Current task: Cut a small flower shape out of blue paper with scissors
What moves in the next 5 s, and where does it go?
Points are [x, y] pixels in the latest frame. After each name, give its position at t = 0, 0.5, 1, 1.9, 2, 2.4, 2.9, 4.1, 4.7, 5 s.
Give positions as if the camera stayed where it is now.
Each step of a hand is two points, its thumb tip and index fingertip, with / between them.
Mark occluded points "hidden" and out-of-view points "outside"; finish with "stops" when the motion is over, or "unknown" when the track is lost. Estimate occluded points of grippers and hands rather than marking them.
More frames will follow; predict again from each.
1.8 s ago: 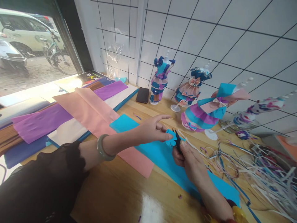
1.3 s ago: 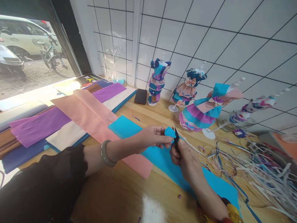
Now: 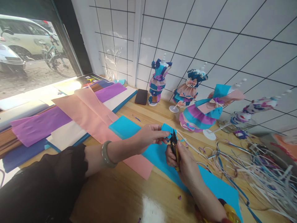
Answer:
small blue paper flower piece: [168, 131] [161, 121] [166, 127] [169, 134] [169, 134] [169, 135] stops
left hand: [174, 134]/[170, 136] [165, 121]/[164, 124] [171, 130]/[167, 132] [174, 138]/[170, 140] [175, 138]/[171, 141] [176, 139]/[172, 142] [175, 141]/[173, 151] [177, 142]/[173, 145] stops
right hand: [176, 140]/[174, 157] [173, 139]/[165, 147] [175, 139]/[166, 147] [176, 140]/[168, 159] [177, 140]/[169, 161] [177, 141]/[167, 163] [178, 142]/[167, 164] [178, 143]/[172, 162] stops

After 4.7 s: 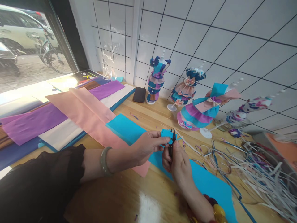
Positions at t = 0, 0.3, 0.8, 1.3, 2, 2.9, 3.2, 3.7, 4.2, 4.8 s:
left hand: [174, 139]/[171, 141] [174, 139]/[171, 141] [174, 138]/[170, 141] [171, 138]/[167, 140] [171, 140]/[168, 142] [166, 140]/[165, 142] [165, 140]/[163, 142] [168, 134]/[167, 137] [171, 136]/[164, 139] [168, 139]/[162, 140]
right hand: [176, 140]/[170, 158] [175, 140]/[171, 158] [176, 139]/[172, 157] [175, 139]/[167, 148] [176, 139]/[168, 151] [171, 141]/[166, 152] [170, 141]/[166, 152] [174, 137]/[168, 148] [173, 137]/[167, 146] [173, 139]/[165, 148]

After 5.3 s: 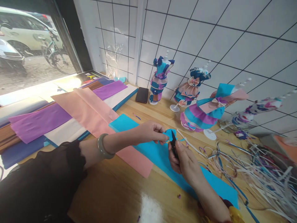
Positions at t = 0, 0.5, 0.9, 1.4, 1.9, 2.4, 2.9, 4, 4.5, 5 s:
left hand: [170, 140]/[165, 141] [169, 139]/[166, 140] [169, 138]/[164, 140] [167, 138]/[164, 140] [168, 137]/[163, 141] [170, 135]/[165, 139] [176, 140]/[166, 141] [169, 143]/[163, 146] stops
right hand: [175, 141]/[168, 150] [174, 141]/[169, 152] [174, 141]/[169, 153] [172, 142]/[169, 154] [173, 143]/[170, 155] [174, 142]/[171, 154] [173, 141]/[170, 153] [171, 144]/[170, 157] stops

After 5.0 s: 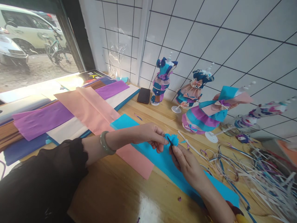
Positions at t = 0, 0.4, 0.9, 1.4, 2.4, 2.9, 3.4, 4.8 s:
left hand: [169, 145]/[164, 149] [171, 139]/[162, 144] [169, 140]/[162, 143] [175, 141]/[166, 141] [174, 142]/[168, 145] [177, 142]/[170, 147] [176, 143]/[171, 148] [175, 141]/[171, 143]
right hand: [172, 147]/[172, 159] [174, 144]/[171, 156] [172, 145]/[171, 157] [176, 141]/[172, 153] [177, 142]/[172, 158] [179, 142]/[176, 164] stops

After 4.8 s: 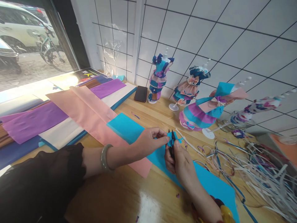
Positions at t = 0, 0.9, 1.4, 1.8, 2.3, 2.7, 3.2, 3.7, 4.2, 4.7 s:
right hand: [175, 140]/[172, 161] [175, 140]/[171, 162] [176, 141]/[172, 162] [175, 140]/[173, 161] [176, 139]/[173, 159] [176, 140]/[174, 163] [177, 140]/[178, 163] stops

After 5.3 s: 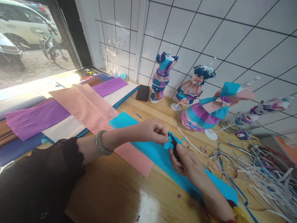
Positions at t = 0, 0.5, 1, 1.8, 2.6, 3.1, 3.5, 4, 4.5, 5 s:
black and yellow snip scissors: [175, 147] [176, 147] [176, 147] [175, 147] [172, 148] [169, 149] [168, 149] [185, 140] [187, 142] [187, 142]
small blue paper flower piece: [169, 144] [170, 145] [170, 145] [169, 146] [166, 147] [163, 150] [162, 150] [167, 145] [167, 146] [169, 143]
blue paper offcut: hidden hidden hidden hidden [174, 141] [171, 142] [171, 141] [182, 132] stops
left hand: [170, 142]/[166, 143] [172, 144]/[167, 144] [171, 144]/[167, 144] [170, 144]/[166, 144] [168, 145]/[164, 146] [164, 147]/[161, 148] [165, 148]/[160, 148] [169, 145]/[165, 146] [170, 146]/[165, 147] [172, 131]/[167, 141]
right hand: [175, 143]/[179, 164] [177, 142]/[179, 165] [177, 143]/[180, 165] [177, 144]/[180, 166] [172, 145]/[176, 165] [168, 148]/[175, 165] [168, 150]/[175, 165] [180, 141]/[179, 143] [167, 145]/[166, 153] [169, 144]/[170, 150]

